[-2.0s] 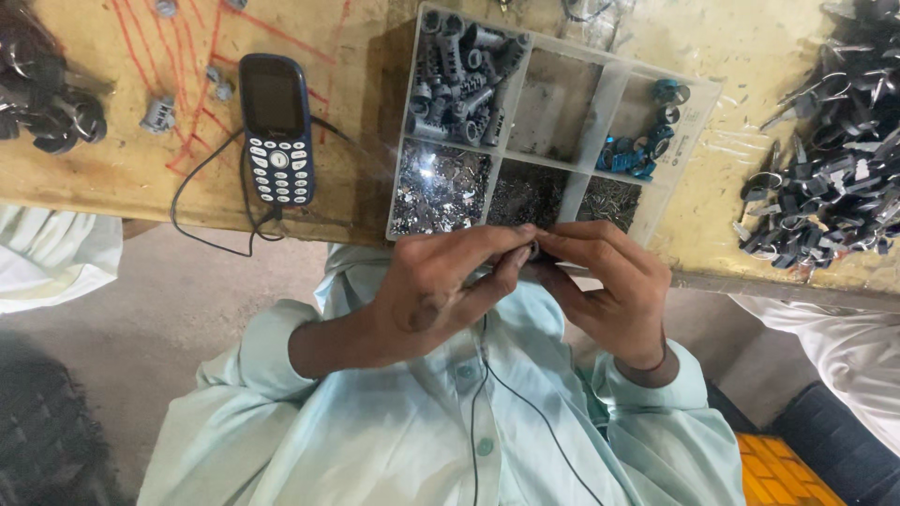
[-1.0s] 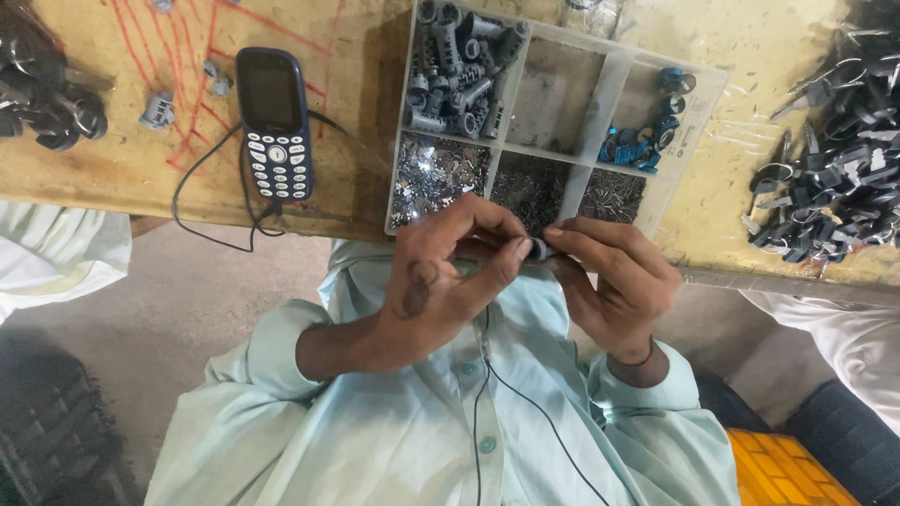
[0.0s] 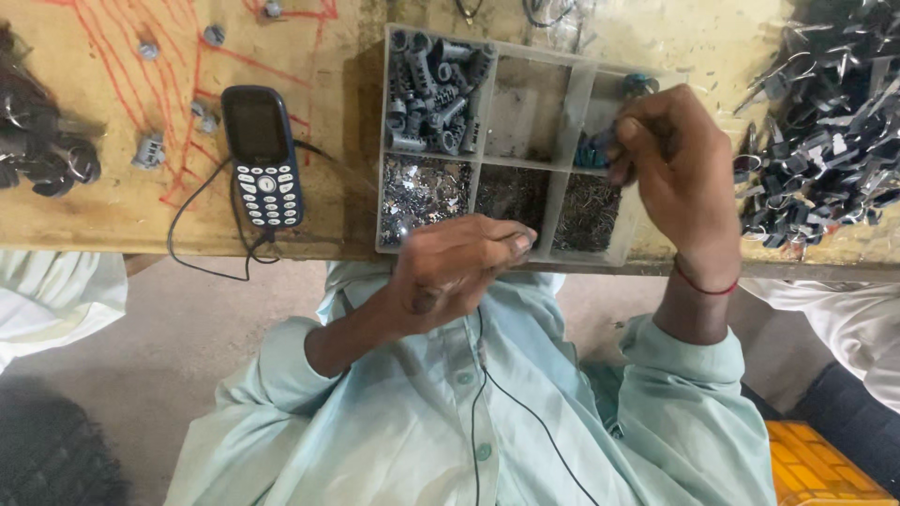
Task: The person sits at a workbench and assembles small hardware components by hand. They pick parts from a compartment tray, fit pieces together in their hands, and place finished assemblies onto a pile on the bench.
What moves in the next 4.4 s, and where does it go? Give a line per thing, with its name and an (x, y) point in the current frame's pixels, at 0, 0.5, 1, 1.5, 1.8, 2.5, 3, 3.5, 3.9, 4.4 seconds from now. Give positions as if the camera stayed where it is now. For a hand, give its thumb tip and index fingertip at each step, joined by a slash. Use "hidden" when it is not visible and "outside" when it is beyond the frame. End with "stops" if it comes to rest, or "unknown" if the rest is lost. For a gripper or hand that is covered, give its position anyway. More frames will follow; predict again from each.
grey lock cylinder: (523, 245) (532, 252) (532, 254) (518, 261) (510, 266) (530, 267) (519, 285) (681, 158) stops
blue lock cap: hidden (555, 249) (549, 259) (535, 265) (525, 269) (543, 267) (540, 286) (679, 170) stops
black-headed keys on a ring: hidden hidden hidden (759, 173) (757, 170) (650, 275) (659, 243) (667, 215) (672, 195) (672, 195)
left hand: (513, 256)/(523, 248) (516, 272)/(527, 257) (516, 274)/(512, 269) (515, 293)/(536, 263) (519, 280)/(529, 253) (527, 275)/(547, 245) (533, 297)/(546, 260) (414, 249)/(429, 217) (433, 245)/(428, 232) (472, 238)/(473, 219)
right hand: (624, 132)/(633, 127) (562, 273)/(577, 227) (570, 254)/(558, 245) (513, 279)/(530, 252) (747, 160)/(763, 150) (634, 260)/(637, 256) (553, 315)/(551, 238) (599, 214)/(595, 197) (517, 231)/(517, 218) (539, 236)/(532, 240)

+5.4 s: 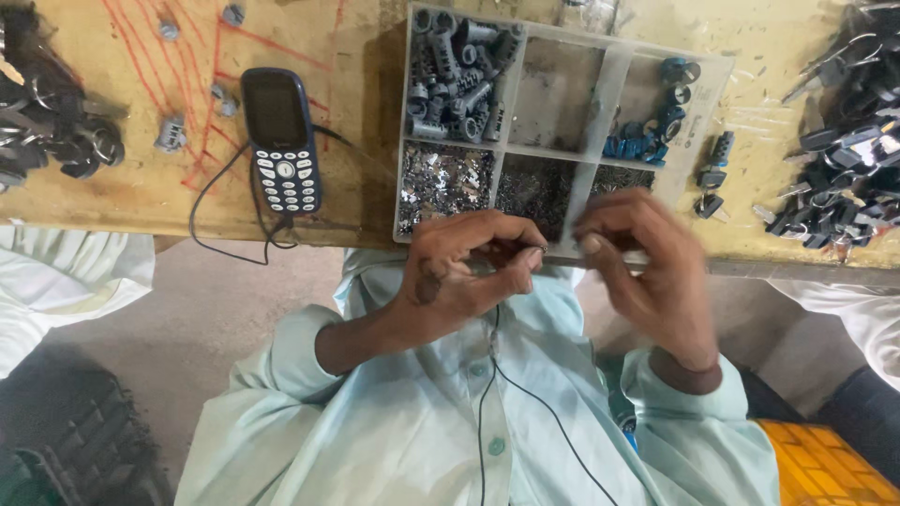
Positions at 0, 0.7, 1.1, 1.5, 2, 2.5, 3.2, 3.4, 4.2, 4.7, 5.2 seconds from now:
grey lock cylinder: hidden hidden hidden hidden hidden hidden (517, 127) (541, 220) (547, 245) (554, 248) (554, 242)
left hand: (531, 261)/(536, 244) (541, 259)/(546, 242) (546, 258)/(547, 244) (539, 255)/(550, 242) (540, 257)/(549, 244) (523, 277)/(532, 260) (496, 243)/(507, 240) (509, 248)/(520, 241) (525, 255)/(515, 252) (535, 267)/(534, 239) (544, 269)/(544, 257)
right hand: (572, 234)/(575, 215) (639, 213)/(647, 201) (618, 239)/(627, 231) (566, 261)/(577, 252) (569, 258)/(577, 249) (546, 271)/(558, 260) (536, 143)/(543, 115) (549, 238)/(557, 187) (576, 240)/(550, 222) (570, 232)/(573, 211) (656, 143)/(670, 138)

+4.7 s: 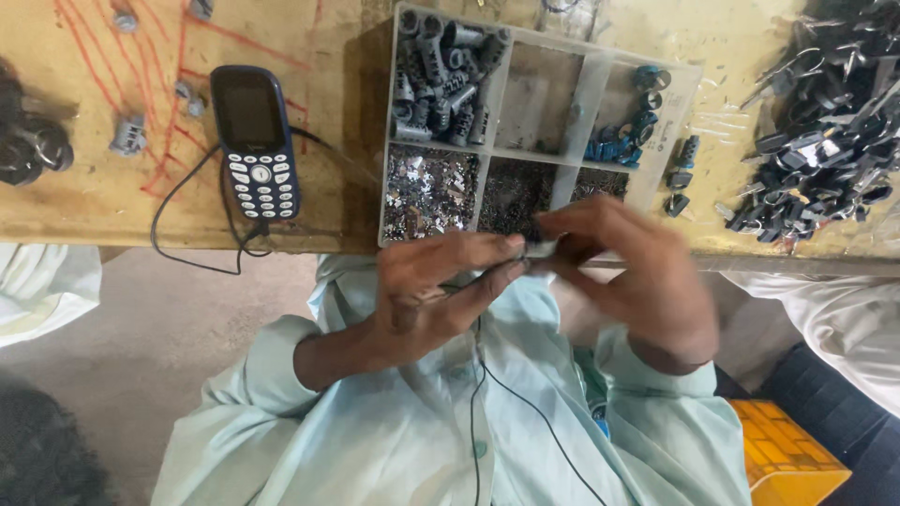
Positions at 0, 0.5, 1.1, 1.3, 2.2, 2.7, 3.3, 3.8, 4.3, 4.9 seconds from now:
grey lock cylinder: (688, 152) (688, 152) (688, 152) (688, 152) (688, 152) (618, 203) hidden hidden hidden hidden
blue lock cap: (683, 164) (683, 164) (683, 164) (683, 164) (683, 164) (633, 202) hidden hidden hidden hidden
black-headed keys on a ring: (676, 191) (676, 191) (676, 191) (676, 191) (680, 193) (653, 233) (564, 234) (545, 214) (544, 209) (556, 286)
grey lock cylinder: (534, 249) (534, 243) (534, 237) (538, 246) (534, 268) (535, 263) (531, 247) (523, 233) (515, 238) hidden
blue lock cap: hidden hidden (570, 233) (555, 248) (549, 272) (550, 265) (541, 247) (531, 230) (525, 234) hidden
left hand: (517, 268)/(516, 241) (524, 269)/(525, 258) (506, 262)/(535, 243) (517, 267)/(526, 253) (542, 280)/(549, 248) (544, 272)/(554, 240) (537, 265)/(537, 222) (527, 250)/(507, 201) (509, 244)/(501, 223) (524, 296)/(515, 240)
right hand: (549, 233)/(552, 212) (625, 146)/(637, 140) (566, 257)/(581, 213) (569, 259)/(564, 233) (668, 226)/(688, 200) (619, 246)/(676, 222) (526, 258)/(607, 231) (517, 247)/(560, 235) (508, 255)/(556, 229) (562, 342)/(546, 260)

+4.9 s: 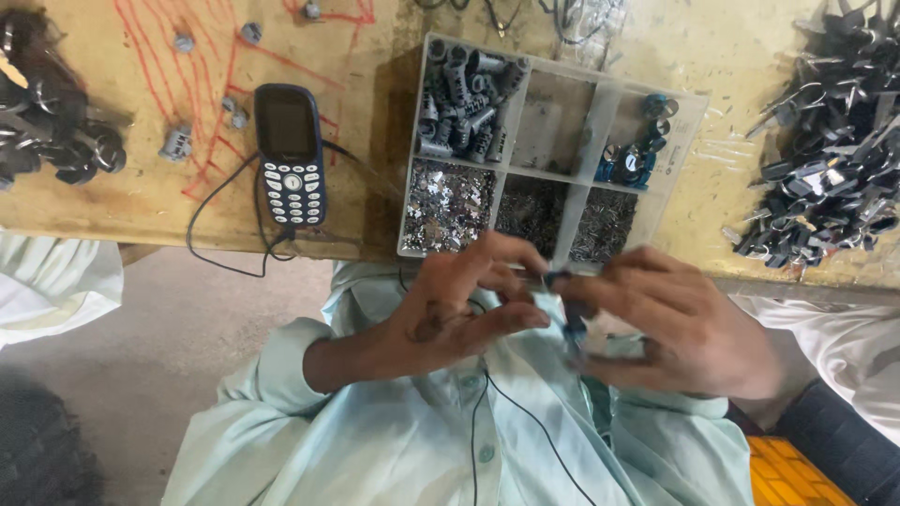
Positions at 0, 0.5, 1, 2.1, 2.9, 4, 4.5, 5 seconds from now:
left hand: (535, 309)/(528, 256) (440, 243)/(459, 203) (451, 246)/(440, 235) (533, 271)/(537, 248) (523, 268)/(524, 257) (539, 280)/(543, 266) (510, 290)/(515, 280) (505, 257)/(514, 246)
right hand: (571, 357)/(557, 276) (528, 247)/(533, 227) (531, 232)/(530, 216) (542, 261)/(568, 258) (587, 245)/(596, 233) (554, 281)/(568, 270) (545, 221)/(543, 209) (556, 241)/(557, 208)

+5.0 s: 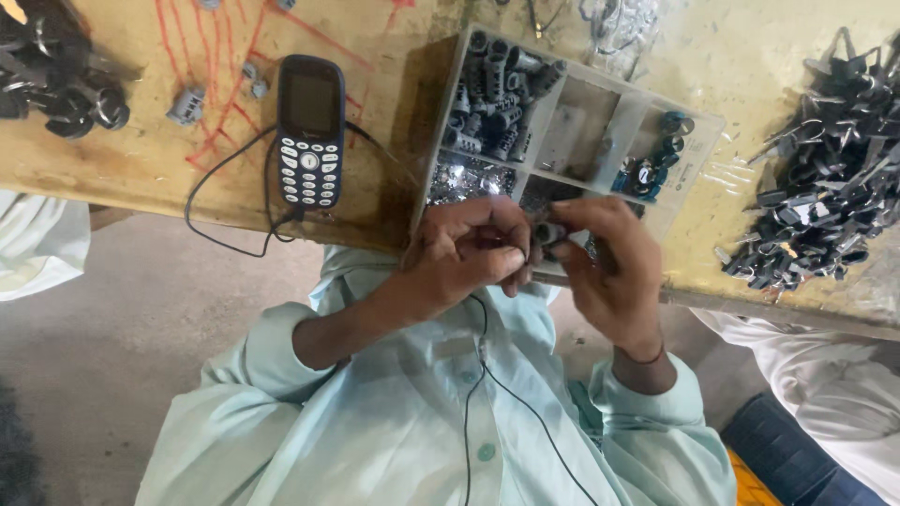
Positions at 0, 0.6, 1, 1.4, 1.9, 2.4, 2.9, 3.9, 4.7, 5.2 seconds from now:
grey lock cylinder: (548, 233) (546, 265) (544, 267) (539, 269) (546, 266) (545, 273) (536, 261) (555, 253) (539, 265) (528, 272)
blue lock cap: hidden hidden hidden hidden hidden hidden hidden (673, 143) (546, 276) (543, 277)
left hand: (515, 258)/(524, 249) (531, 274)/(520, 269) (529, 277)/(515, 272) (524, 270)/(509, 266) (528, 271)/(512, 262) (529, 276)/(511, 271) (527, 270)/(523, 245) (537, 272)/(553, 266) (535, 300)/(552, 274) (534, 288)/(545, 259)
right hand: (563, 247)/(568, 214) (564, 257)/(552, 235) (564, 265)/(547, 246) (560, 268)/(548, 251) (574, 257)/(559, 241) (563, 260)/(560, 251) (562, 262)/(554, 250) (686, 151)/(688, 153) (558, 281)/(586, 238) (624, 277)/(643, 181)

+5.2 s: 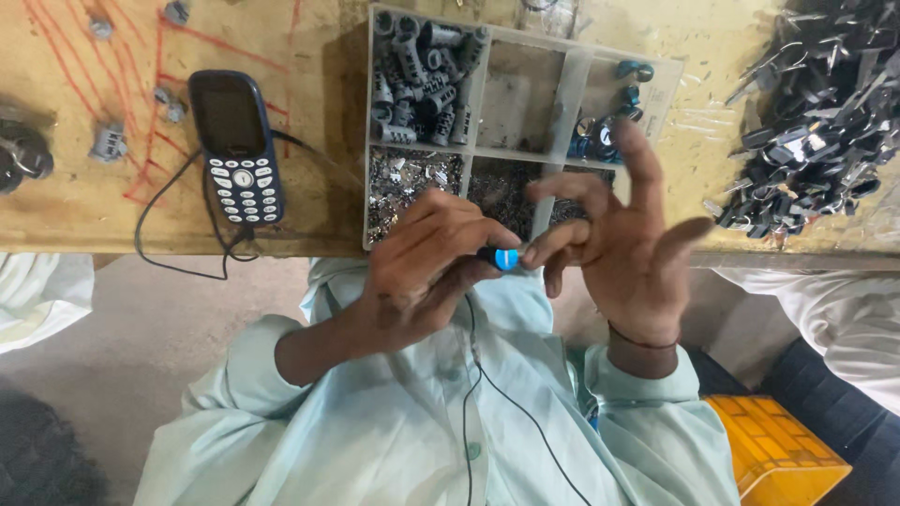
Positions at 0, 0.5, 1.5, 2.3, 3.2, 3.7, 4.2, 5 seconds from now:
grey lock cylinder: (489, 256) (481, 308) (483, 233) (521, 261) (642, 191) (724, 144) (704, 147) (706, 128)
blue lock cap: (506, 259) (496, 309) (497, 237) (533, 263) (642, 194) (714, 147) stops
bunch of black-headed keys: hidden hidden hidden (604, 292) (626, 288) (689, 188) (664, 193) (677, 189)
left hand: (502, 270)/(504, 239) (501, 313)/(498, 284) (477, 238)/(497, 215) (520, 273)/(535, 238) (520, 282)/(511, 206) (401, 232)/(398, 221) (406, 240)/(405, 228) (404, 246)/(393, 233)
right hand: (593, 246)/(607, 138) (572, 289)/(705, 196) (778, 101)/(786, 84) (573, 259)/(575, 243) (626, 267)/(663, 186) (539, 220)/(539, 210) (679, 178)/(707, 142) (492, 239)/(489, 219)

